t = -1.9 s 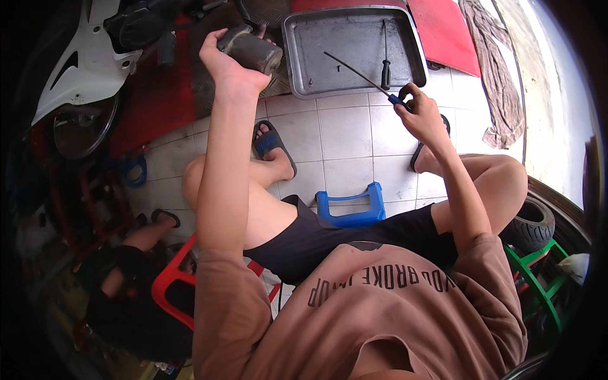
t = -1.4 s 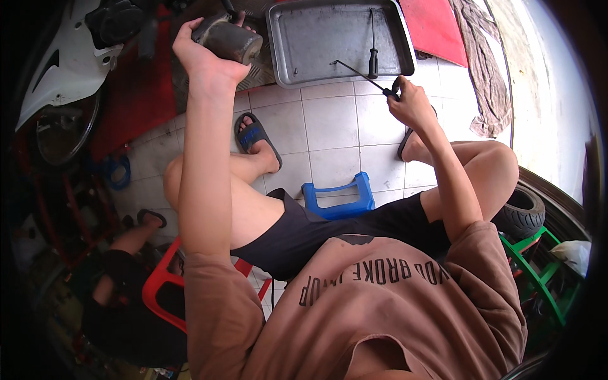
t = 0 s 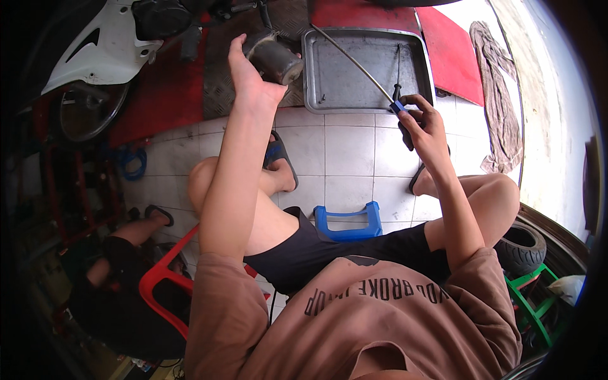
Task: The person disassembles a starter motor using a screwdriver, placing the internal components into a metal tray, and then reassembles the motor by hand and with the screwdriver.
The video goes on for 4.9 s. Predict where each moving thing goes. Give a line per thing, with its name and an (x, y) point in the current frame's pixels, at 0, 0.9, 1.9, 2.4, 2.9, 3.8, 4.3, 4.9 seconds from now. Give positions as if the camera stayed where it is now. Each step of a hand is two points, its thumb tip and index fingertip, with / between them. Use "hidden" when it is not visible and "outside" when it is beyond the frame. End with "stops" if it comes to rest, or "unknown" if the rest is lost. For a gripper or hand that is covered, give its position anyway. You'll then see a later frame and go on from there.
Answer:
small dark screw: (312, 26) (283, 33) (280, 26) hidden hidden hidden hidden hidden
left hand: (242, 37)/(265, 38) (252, 44)/(273, 31) (251, 39)/(272, 26) (250, 26)/(264, 29) (248, 31)/(267, 28) (254, 29)/(268, 28) stops
right hand: (399, 112)/(398, 106) (402, 126)/(399, 113) (402, 127)/(404, 110) (398, 127)/(399, 113) (394, 126)/(400, 112) (397, 127)/(399, 116) (390, 137)/(393, 122) (398, 118)/(397, 106)

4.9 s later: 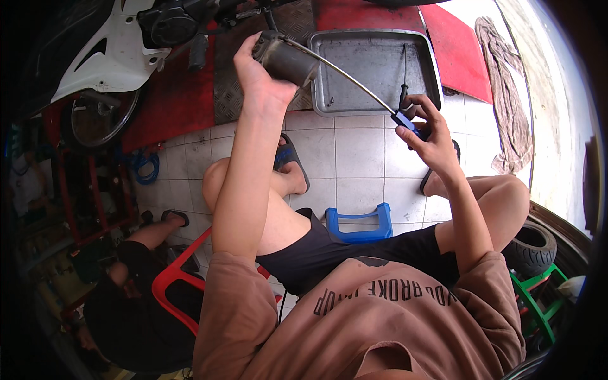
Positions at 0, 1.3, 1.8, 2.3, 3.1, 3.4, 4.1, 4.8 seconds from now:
long blue-handled screwdriver: (397, 116) (399, 115) (396, 118) (397, 118) (397, 119) (396, 119) (396, 120) (390, 126)
right hand: (403, 119)/(403, 107) (401, 124)/(403, 118) (401, 123)/(397, 123) (401, 122)/(401, 118) (404, 122)/(396, 123) (401, 123)/(396, 124) (397, 128)/(397, 119) (395, 135)/(395, 132)

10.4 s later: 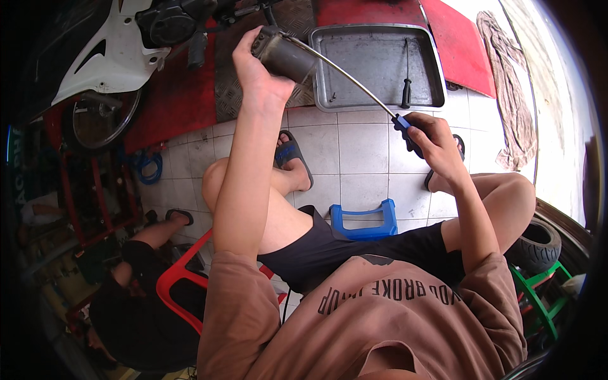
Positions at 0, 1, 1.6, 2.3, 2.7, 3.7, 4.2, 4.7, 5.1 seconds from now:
long blue-handled screwdriver: (398, 120) (401, 119) (404, 115) (410, 112) (412, 111) (395, 100) (396, 96) (388, 83) (384, 82)
dark cylindrical starter motor body: (289, 58) (288, 59) (287, 59) (288, 59) (280, 63) (265, 70) stops
starter motor end cap: (264, 39) (264, 40) (262, 41) (263, 42) (254, 50) (236, 59) (235, 59) (237, 59) (231, 60)
small dark screw: hidden hidden hidden (278, 41) (307, 58) (323, 87) (315, 87) stops
left hand: (255, 31)/(271, 29) (256, 31)/(272, 30) (256, 29)/(270, 30) (253, 31)/(272, 29) (245, 38)/(258, 37) (223, 51)/(240, 44) (222, 52)/(240, 45) (225, 52)/(242, 44) (217, 52)/(236, 45)
right hand: (405, 132)/(405, 121) (409, 127)/(405, 116) (409, 124)/(405, 118) (416, 121)/(411, 113) (418, 116)/(413, 112) (396, 100)/(401, 105) (397, 97)/(402, 101) (387, 83)/(394, 88) (383, 80)/(388, 84)

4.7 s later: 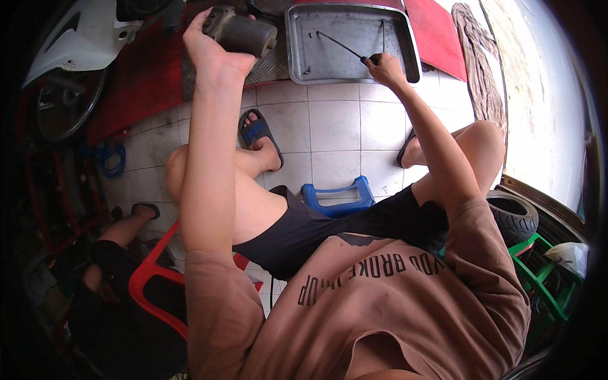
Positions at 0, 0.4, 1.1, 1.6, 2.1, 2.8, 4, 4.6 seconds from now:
long blue-handled screwdriver: (364, 59) (359, 58) (371, 60) (371, 65) (373, 68) (370, 69) (378, 73) (389, 54)
dark cylindrical starter motor body: (247, 36) (243, 35) (244, 34) (247, 33) (245, 33) (245, 34) (249, 34) (270, 35)
starter motor end cap: (218, 22) (212, 23) (211, 23) (215, 21) (212, 21) (210, 23) (214, 23) (244, 16)
small dark screw: (311, 35) (311, 35) (311, 35) (314, 45) (311, 47) stops
left hand: (206, 14)/(225, 8) (199, 13)/(219, 8) (201, 14)/(220, 7) (206, 11)/(225, 4) (203, 13)/(222, 6) (202, 14)/(222, 7) (207, 12)/(226, 5) outside/(252, 3)
right hand: (363, 59)/(369, 65) (359, 56)/(363, 60) (372, 60)/(378, 66) (373, 65)/(377, 66) (373, 68)/(378, 72) (370, 68)/(372, 68) (382, 73)/(379, 69) (393, 56)/(383, 56)

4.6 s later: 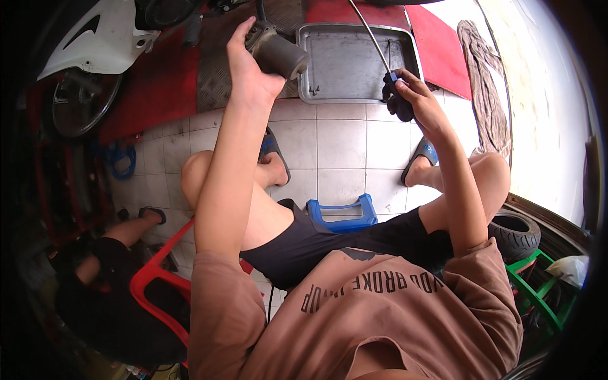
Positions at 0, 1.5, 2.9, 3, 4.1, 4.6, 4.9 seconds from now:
long blue-handled screwdriver: (392, 76) (404, 57) stops
dark cylindrical starter motor body: (281, 56) (360, 84) (376, 104) (376, 104) (366, 153) (327, 144) (329, 144)
starter motor end cap: (257, 37) (375, 78) (392, 92) (392, 92) (370, 77) (324, 42) (324, 45)
left hand: (249, 20)/(265, 25) (362, 99)/(358, 40) (374, 118)/(375, 50) (374, 118)/(375, 50) (348, 144)/(367, 133) (341, 153)/(346, 153) (345, 158)/(347, 157)
right hand: (396, 78)/(387, 78) (381, 103)/(367, 60) (384, 115)/(379, 80) (384, 114)/(379, 79) (369, 98)/(370, 75) (324, 60)/(321, 36) (325, 56)/(323, 33)

